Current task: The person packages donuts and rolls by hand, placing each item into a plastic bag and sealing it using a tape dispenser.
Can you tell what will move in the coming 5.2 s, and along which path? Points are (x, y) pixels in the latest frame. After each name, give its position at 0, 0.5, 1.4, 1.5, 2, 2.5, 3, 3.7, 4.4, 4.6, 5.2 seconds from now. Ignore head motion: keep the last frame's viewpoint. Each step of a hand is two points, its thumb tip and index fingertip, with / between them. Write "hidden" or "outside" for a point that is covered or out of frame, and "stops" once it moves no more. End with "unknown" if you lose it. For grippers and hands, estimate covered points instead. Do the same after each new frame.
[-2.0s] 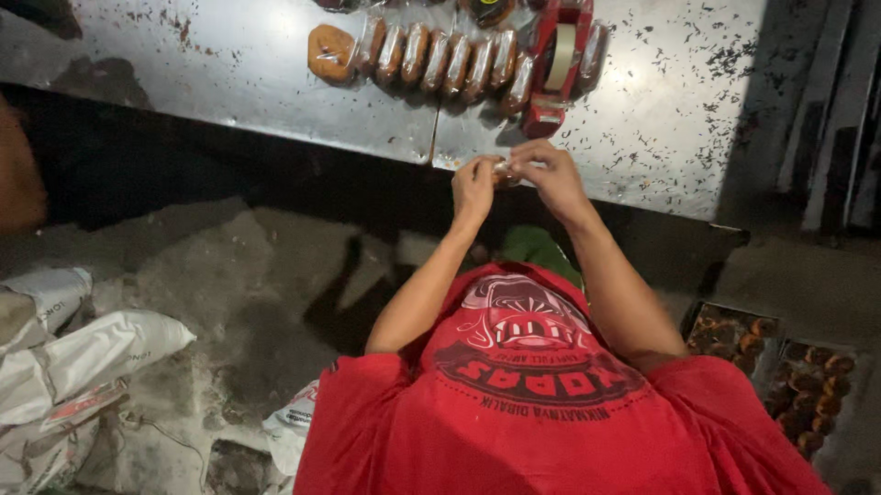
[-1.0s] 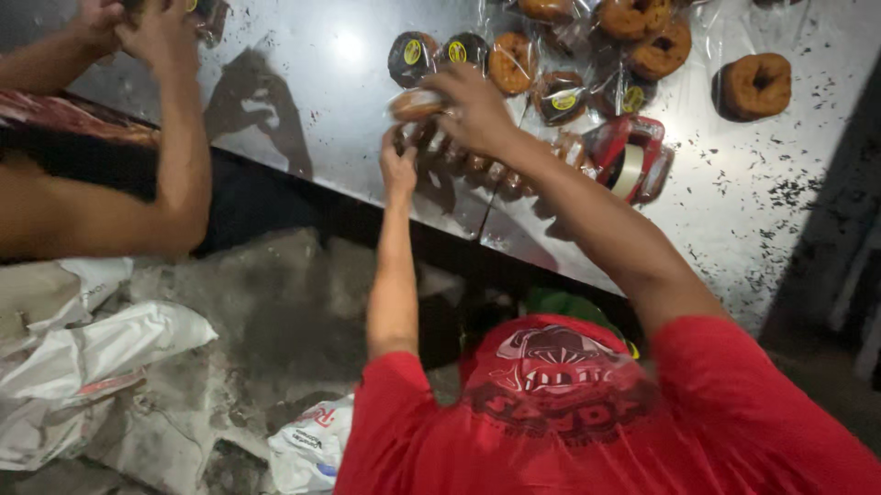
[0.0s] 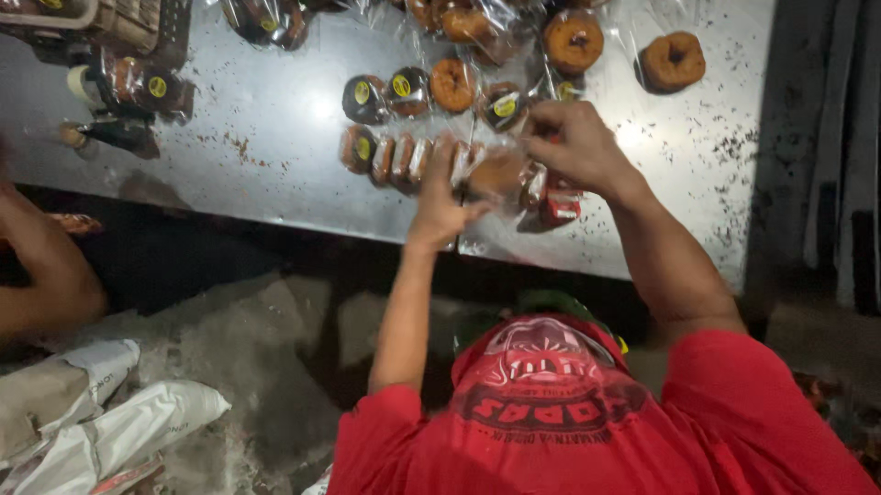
bagged chocolate-topped donut: (498, 176) (543, 254) (552, 258) (553, 258) (557, 240) (557, 239) (552, 234) (527, 235) (356, 149) (354, 142) (360, 150)
bagged chocolate donut with yellow label: (502, 106) (502, 106) (502, 106) (502, 106) (502, 106) (502, 106) (502, 106) (502, 106) (502, 106) (502, 106) (486, 126)
left hand: (490, 207)/(446, 143) (537, 235)/(539, 215) (544, 213)/(548, 211) (550, 219)/(549, 207) (548, 225)/(538, 196) (549, 220)/(546, 219) (536, 221)/(546, 218) (509, 222)/(519, 223) (370, 149)/(349, 134) (371, 148)/(347, 132) (356, 156)/(350, 146)
right hand: (532, 144)/(537, 140) (567, 194)/(553, 194) (558, 220)/(555, 224) (561, 220)/(576, 215) (561, 220)/(558, 214) (564, 220)/(565, 225) (571, 171)/(576, 176) (530, 234)/(529, 229) (581, 182)/(580, 172) (575, 166)/(575, 159) (479, 111)/(501, 95)

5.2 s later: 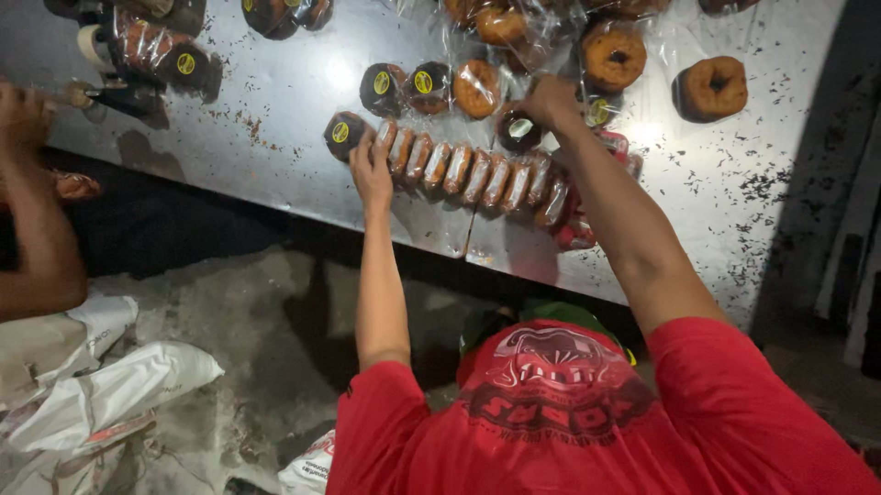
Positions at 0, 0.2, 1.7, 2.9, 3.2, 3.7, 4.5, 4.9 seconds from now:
bagged chocolate donut with yellow label: (519, 128) (516, 128) (571, 274) (577, 261) (584, 266) (567, 244) (535, 254) (367, 129)
left hand: (378, 144)/(372, 132) (373, 145)/(355, 136) (569, 244)/(565, 212) (583, 235)/(575, 222) (583, 240)/(580, 237) (567, 234)/(578, 231) (528, 243)/(537, 233) (365, 128)/(362, 126)
right hand: (513, 110)/(538, 95) (522, 82)/(530, 76) (581, 264)/(581, 249) (594, 253)/(596, 240) (604, 246)/(604, 255) (572, 222)/(573, 227) (532, 262)/(543, 234) (484, 114)/(503, 110)

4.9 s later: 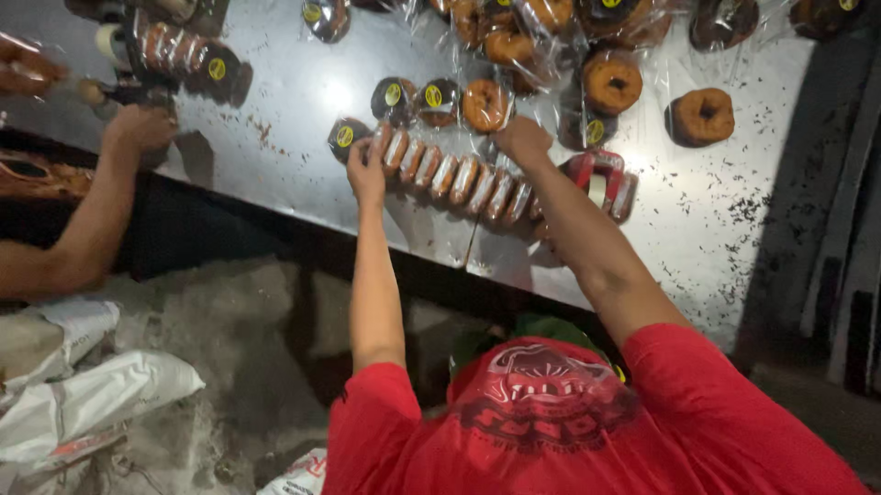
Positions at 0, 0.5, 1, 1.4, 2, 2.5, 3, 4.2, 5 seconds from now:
bagged chocolate donut with yellow label: (379, 143) (403, 136) stops
bagged golden ring donut: (485, 106) (498, 183) (616, 308) (653, 319) (644, 341) (641, 321) (636, 312) (587, 279) (417, 63)
left hand: (377, 142)/(374, 140) (498, 193)/(480, 139) (585, 257)/(578, 258) (591, 252)/(602, 262) (615, 281)/(618, 274) (613, 287)/(610, 264) (611, 280)/(607, 279) (558, 248)/(565, 233) (405, 128)/(392, 115)
right hand: (493, 134)/(510, 131) (538, 173)/(534, 181) (630, 250)/(617, 253) (627, 289)/(625, 282) (630, 291)/(639, 287) (631, 283)/(632, 277) (635, 284)/(638, 296) (576, 280)/(588, 253) (425, 92)/(424, 63)

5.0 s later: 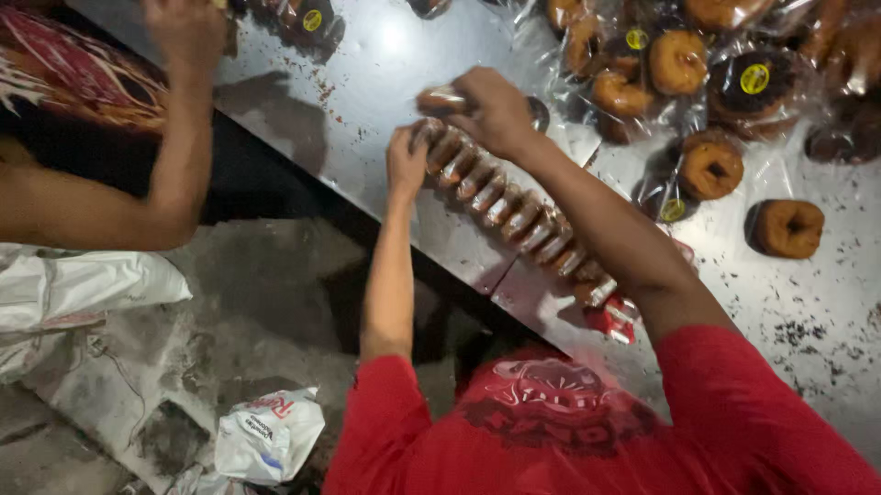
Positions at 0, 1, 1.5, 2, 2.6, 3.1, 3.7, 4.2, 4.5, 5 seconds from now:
bagged chocolate donut with yellow label: hidden (417, 117) (403, 156) stops
bagged golden ring donut: (443, 102) (399, 100) (372, 124) stops
bagged half-chocolate donut with yellow label: (533, 115) (528, 144) (590, 344) (575, 424) (601, 442) (596, 430) (590, 403) (577, 361) (578, 361) (597, 401)
left hand: (429, 139)/(420, 123) (403, 124)/(374, 112) (579, 306)/(589, 277) (570, 362)/(589, 362) (600, 360)/(604, 339) (604, 373)/(609, 363) (599, 362)/(592, 355) (576, 330)/(580, 333) (571, 330)/(579, 320) (579, 352)/(582, 351)
right hand: (450, 122)/(457, 94) (540, 135)/(551, 123) (627, 315)/(670, 293) (591, 353)/(580, 352) (618, 394)/(608, 389) (618, 378)/(620, 366) (611, 376)/(610, 376) (606, 315)/(603, 315) (590, 332)/(596, 333) (597, 381)/(623, 370)

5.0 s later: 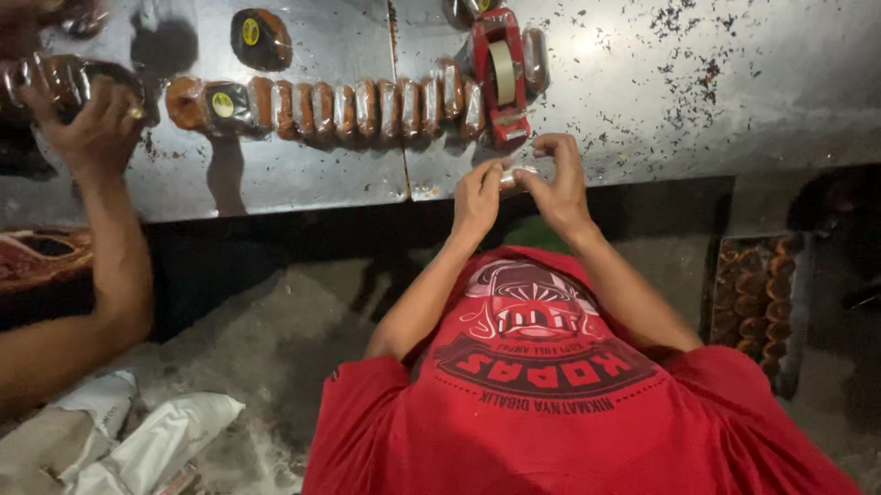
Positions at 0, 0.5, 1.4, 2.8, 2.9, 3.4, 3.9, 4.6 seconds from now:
bagged half-chocolate donut with yellow label: (516, 179) (584, 63) hidden (538, 52) stops
bagged chocolate-topped donut: hidden hidden (533, 72) (543, 170) (549, 155) (532, 147) (516, 174) (511, 182)
left hand: (497, 165)/(504, 166) (561, 78)/(564, 54) (507, 86)/(480, 25) (529, 128)/(527, 104) (532, 132)/(527, 105) (521, 133)/(514, 112) (504, 155)/(504, 154) (510, 162)/(509, 150)
right hand: (523, 174)/(536, 146) (578, 80)/(588, 49) (523, 95)/(525, 63) (539, 131)/(552, 124) (545, 129)/(541, 131) (534, 126)/(534, 118) (525, 147)/(527, 160) (511, 140)/(509, 141)

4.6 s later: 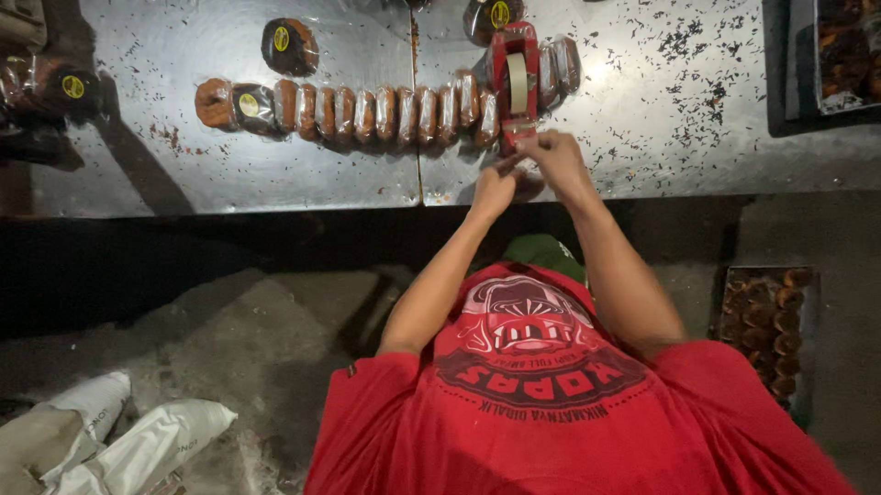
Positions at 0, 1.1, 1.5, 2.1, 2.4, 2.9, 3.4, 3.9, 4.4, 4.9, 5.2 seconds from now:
bagged chocolate-topped donut: (523, 180) (514, 147) (461, 93) (344, 78) (294, 76) (309, 83) (309, 83) (309, 83) (309, 83) hidden hidden
large bagged ring donut with chocolate side: outside outside outside (629, 8) (629, 24) (478, 119) (509, 160) (501, 151) (509, 168) (516, 161) (518, 166)
left hand: (519, 167)/(518, 156) (510, 166)/(515, 157) (476, 148)/(465, 126) (393, 114)/(367, 102) (321, 90)/(302, 84) (495, 138)/(486, 100) (497, 137)/(510, 136) (470, 112)/(488, 118) (499, 138)/(494, 122) (508, 147)/(496, 132) (506, 150)/(508, 149)
right hand: (523, 144)/(520, 146) (512, 184)/(518, 151) outside (673, 3)/outside (646, 34)/(638, 5) (507, 119)/(504, 88) (523, 114)/(518, 125) (512, 130)/(506, 130) (510, 132)/(515, 122) (525, 151)/(526, 147) (527, 149)/(531, 153)

